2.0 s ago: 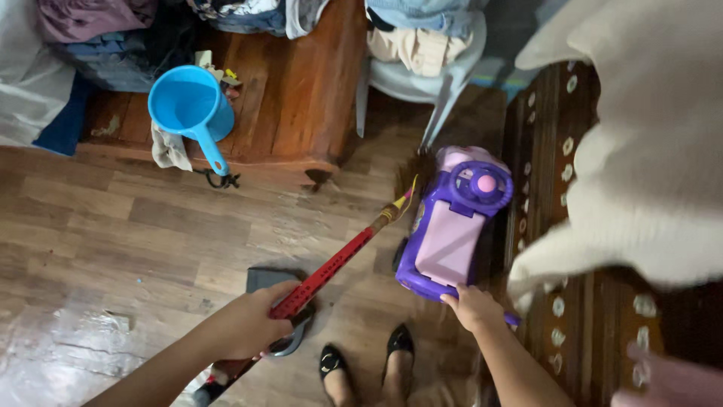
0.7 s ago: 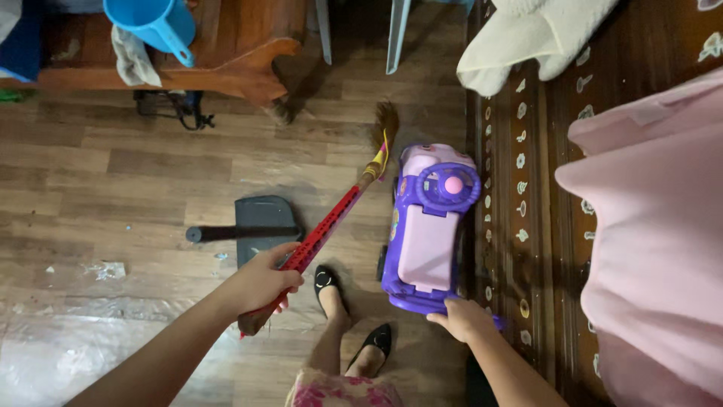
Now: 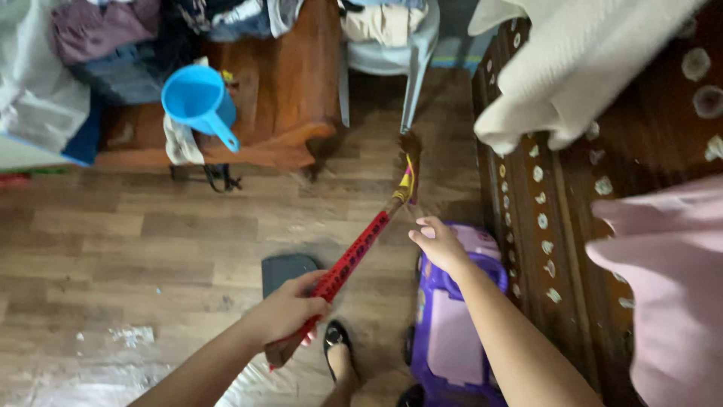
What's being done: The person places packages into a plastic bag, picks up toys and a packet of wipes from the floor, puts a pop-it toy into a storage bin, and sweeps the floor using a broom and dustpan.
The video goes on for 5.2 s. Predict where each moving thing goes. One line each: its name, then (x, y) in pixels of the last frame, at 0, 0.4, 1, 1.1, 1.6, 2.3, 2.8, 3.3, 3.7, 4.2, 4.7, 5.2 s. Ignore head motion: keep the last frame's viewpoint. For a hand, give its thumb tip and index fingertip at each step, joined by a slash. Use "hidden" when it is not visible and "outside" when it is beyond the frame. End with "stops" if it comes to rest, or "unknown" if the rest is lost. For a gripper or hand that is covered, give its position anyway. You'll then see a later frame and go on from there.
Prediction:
red-handled broom: (365, 241) (336, 196) (350, 163) (349, 164) (363, 197) (313, 196) (286, 213) (260, 233) (255, 246) (258, 180) (407, 89) (385, 111)
plastic stool piled with folded clothes: (387, 34) (387, 34) (387, 34) (387, 34) (399, 45) (434, 110) (443, 151) (393, 113) stops
left hand: (326, 310)/(335, 277) (302, 240)/(314, 228) (334, 223)/(336, 199) (337, 225)/(335, 201) (325, 235)/(321, 215) (264, 218)/(287, 203) (205, 226)/(247, 215) (175, 250)/(228, 231) (161, 254)/(220, 242) (194, 229)/(216, 205) (394, 125)/(400, 120) (381, 160)/(374, 143)
right hand: (413, 236)/(424, 224) (390, 180)/(398, 180) (377, 114)/(397, 118) (388, 113)/(400, 124) (414, 119)/(416, 127) (459, 200)/(456, 202) (475, 249)/(467, 247) (451, 297)/(453, 295) (349, 243)/(363, 240) (367, 165)/(384, 145) (396, 97)/(426, 73) (403, 85)/(426, 77)

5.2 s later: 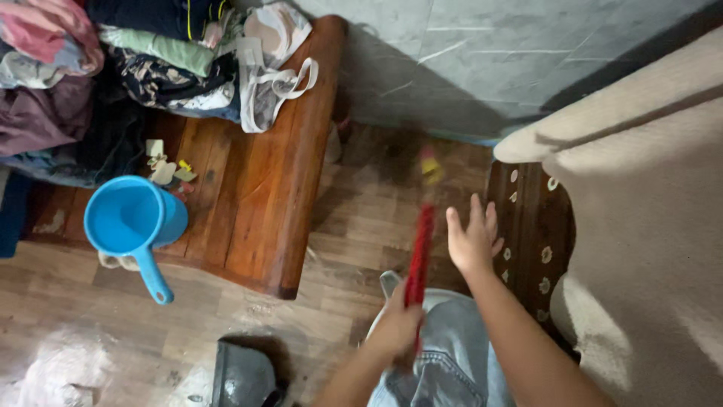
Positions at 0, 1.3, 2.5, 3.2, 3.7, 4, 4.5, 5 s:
red-handled broom: (423, 240) (423, 253) (330, 307) (396, 231) (413, 229) (474, 248) (447, 240) (381, 279)
left hand: (415, 309)/(406, 277) (410, 307)/(415, 282) (342, 379)/(319, 350) (409, 290)/(392, 268) (426, 282)/(414, 265) (454, 289)/(458, 273) (435, 281)/(437, 267) (378, 350)/(370, 324)
right hand: (447, 212)/(475, 197) (425, 239)/(455, 215) (403, 266)/(444, 230) (450, 249)/(489, 222) (471, 257)/(502, 228) (473, 243)/(509, 226) (449, 254)/(475, 234) (400, 266)/(421, 246)

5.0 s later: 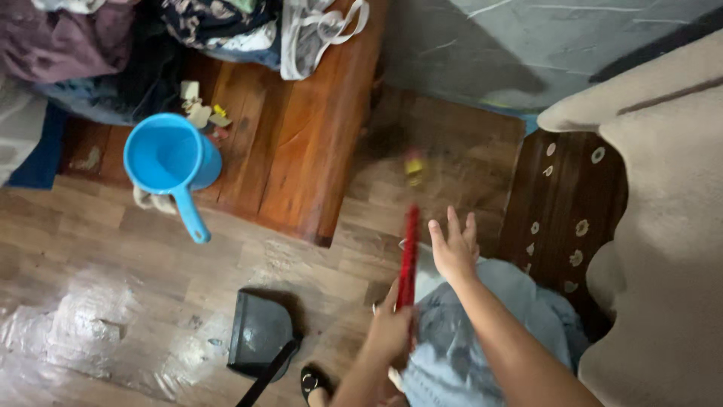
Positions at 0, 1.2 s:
red-handled broom: (411, 237) (331, 347)
left hand: (406, 307)/(397, 282) outside/(318, 401)
right hand: (433, 224)/(454, 206) (408, 339)/(430, 320)

